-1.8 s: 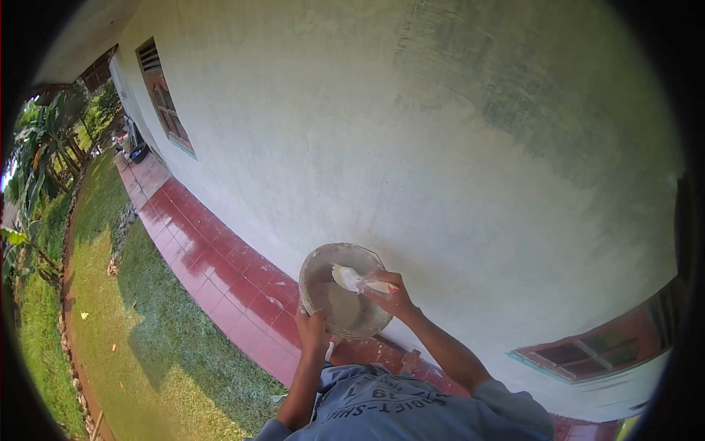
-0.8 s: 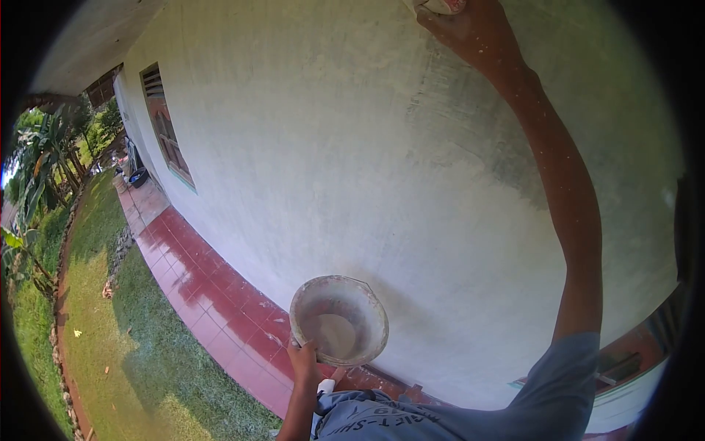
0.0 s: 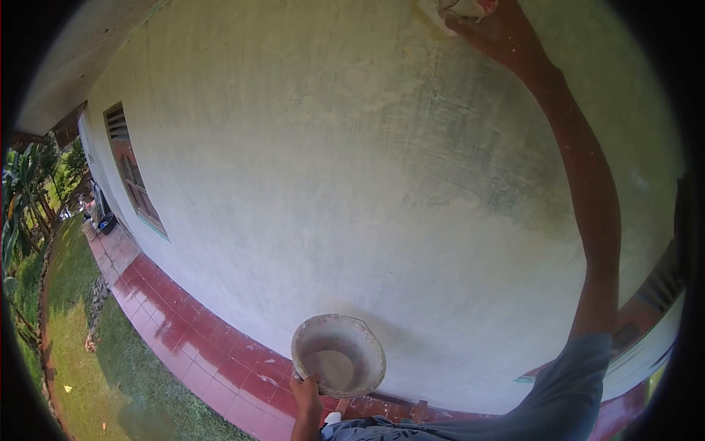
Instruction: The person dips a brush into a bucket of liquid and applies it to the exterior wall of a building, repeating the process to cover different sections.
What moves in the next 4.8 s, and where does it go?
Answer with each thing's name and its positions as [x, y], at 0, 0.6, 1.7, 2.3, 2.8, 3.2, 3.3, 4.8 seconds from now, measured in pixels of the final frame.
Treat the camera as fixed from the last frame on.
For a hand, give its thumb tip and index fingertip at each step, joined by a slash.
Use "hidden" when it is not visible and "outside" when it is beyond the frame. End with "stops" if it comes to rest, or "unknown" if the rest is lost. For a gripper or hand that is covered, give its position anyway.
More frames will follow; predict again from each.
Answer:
paintbrush with red-tipped handle: [457, 10] [465, 4] outside outside outside hidden hidden outside
right hand: [444, 15]/[450, 7] [441, 26]/[444, 9] outside unknown

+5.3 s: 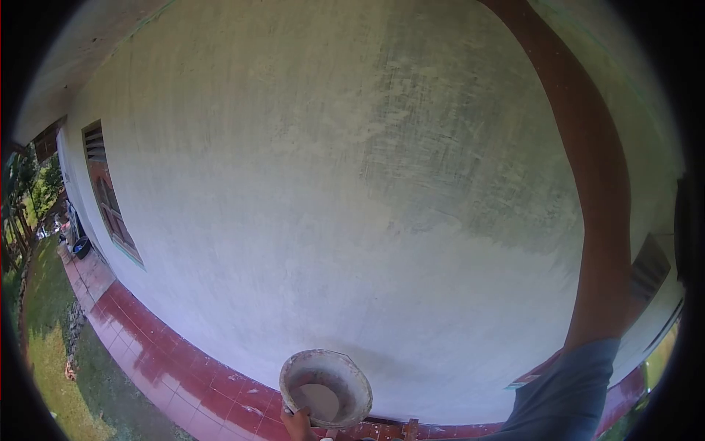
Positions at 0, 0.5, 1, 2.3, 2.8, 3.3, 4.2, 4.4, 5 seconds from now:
paint-stained plastic bucket: [324, 390] [324, 391] [324, 392] [322, 392] [322, 393] [320, 394] [311, 397] [305, 399] [312, 399]
paintbrush with red-tipped handle: [396, 12] [403, 13] [411, 14] [365, 185] [352, 110] [344, 157] [354, 399] [353, 408] [359, 400]

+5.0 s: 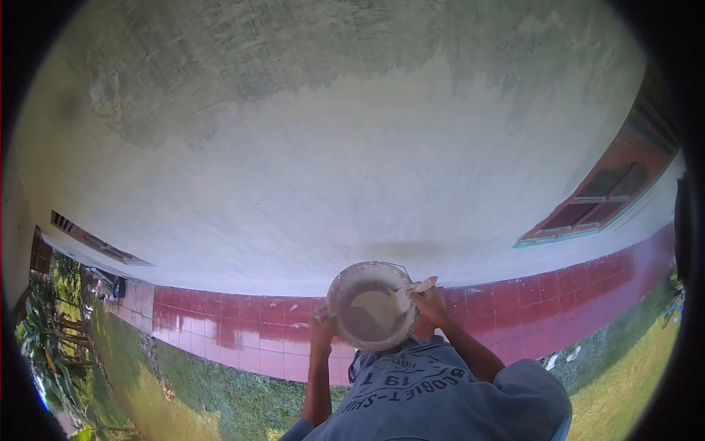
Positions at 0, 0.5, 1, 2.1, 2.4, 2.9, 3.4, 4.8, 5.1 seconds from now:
paint-stained plastic bucket: [371, 306] [376, 290] [371, 276] [368, 277] [365, 274] [366, 270] [341, 271] [300, 283] [304, 284]
paintbrush with red-tipped handle: [411, 292] [403, 266] [388, 257] [374, 263] [378, 263] [378, 266] [319, 166] [166, 91] [203, 124]
left hand: [336, 317]/[330, 307] [353, 307]/[358, 301] [364, 300]/[365, 292] [369, 297]/[359, 289] [370, 294]/[359, 289] [370, 291]/[358, 286] [348, 294]/[337, 289] [307, 303]/[297, 299] [311, 305]/[298, 302]
right hand: [408, 294]/[407, 289] [401, 266]/[400, 262] [384, 257]/[389, 252] [373, 260]/[374, 261] [378, 260]/[377, 260] [384, 260]/[382, 260] [332, 158]/[330, 156] [172, 101]/[173, 96] [209, 125]/[208, 125]

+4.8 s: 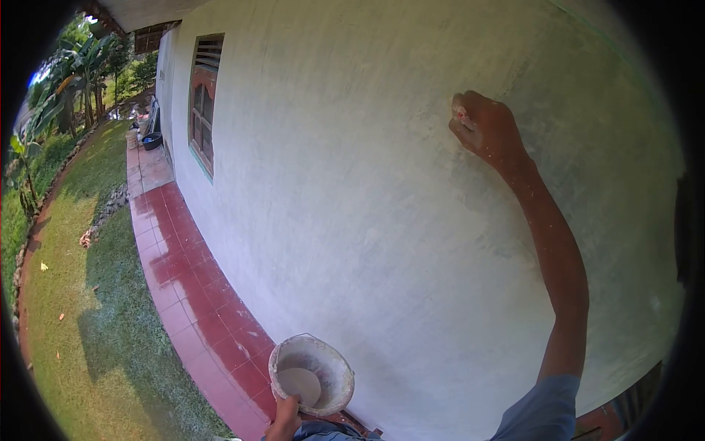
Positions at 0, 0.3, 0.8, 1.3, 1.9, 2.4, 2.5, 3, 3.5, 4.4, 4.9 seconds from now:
paint-stained plastic bucket: [311, 375] [311, 376] [311, 376] [313, 375] [315, 345] [328, 343] [328, 344] [328, 343] [322, 348] [313, 350] [316, 351]
paintbrush with red-tipped handle: [458, 110] [429, 178] [456, 121] [480, 101] [335, 339] [346, 333] [343, 338] [389, 262] [464, 109] [477, 82] [492, 70]
left hand: [302, 399]/[292, 382] [299, 399]/[287, 381] [299, 399]/[286, 381] [300, 397]/[287, 377] [310, 379]/[294, 356] [323, 374]/[308, 353] [324, 374]/[308, 353] [317, 374]/[303, 352] [312, 377]/[297, 354] [303, 378]/[288, 358] [302, 377]/[288, 357]
right hand: [449, 125]/[458, 123] [431, 186]/[432, 186] [459, 134]/[455, 127] [465, 111]/[464, 99] [331, 340]/[335, 336] [344, 335]/[345, 332] [345, 337]/[346, 333] [406, 257]/[400, 254] [468, 106]/[482, 86] [462, 98]/[472, 90] [492, 47]/[499, 39]

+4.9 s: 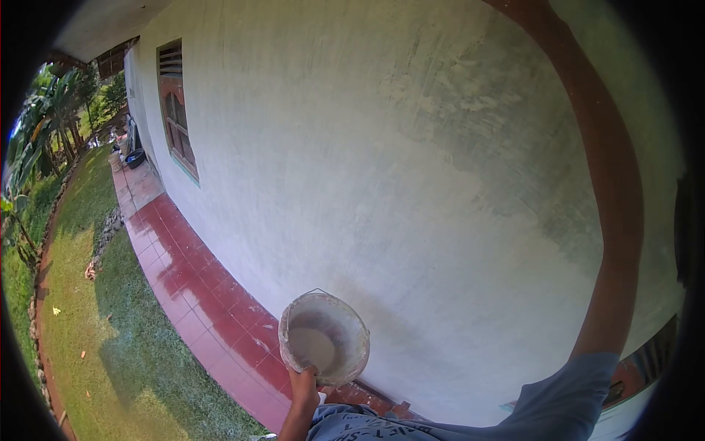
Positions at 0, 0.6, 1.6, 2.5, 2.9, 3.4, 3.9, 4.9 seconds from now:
paintbrush with red-tipped handle: [466, 7] outside [464, 20] [470, 44] [472, 57] [415, 57] [404, 68] [418, 80]
right hand: outside outside [475, 28]/[470, 21] unknown

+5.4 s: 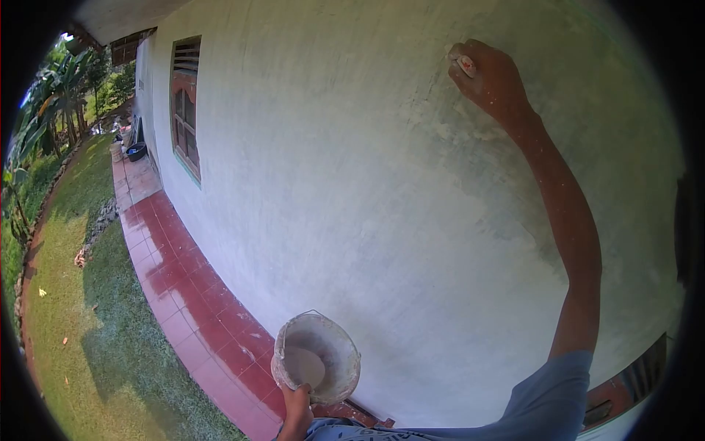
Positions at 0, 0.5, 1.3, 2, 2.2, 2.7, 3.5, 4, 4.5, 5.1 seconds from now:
paintbrush with red-tipped handle: [463, 63] [407, 66] [415, 76] [390, 150] [424, 70] [386, 128] [413, 137] [429, 89] [387, 56] [398, 82]
left hand: [310, 388]/[293, 368] [311, 388]/[292, 369] [312, 389]/[294, 369] [312, 391]/[292, 369] [311, 390]/[292, 368] [305, 389]/[290, 365] [303, 389]/[290, 365] [300, 385]/[286, 362] [298, 385]/[286, 365] [294, 384]/[287, 366]
right hand: [451, 77]/[451, 66] [408, 74]/[414, 72] [402, 87]/[411, 83] [397, 146]/[398, 142] [420, 74]/[428, 67] [385, 129]/[393, 122] [413, 140]/[417, 138] [422, 107]/[425, 105] [384, 69]/[386, 65] [395, 88]/[394, 83]

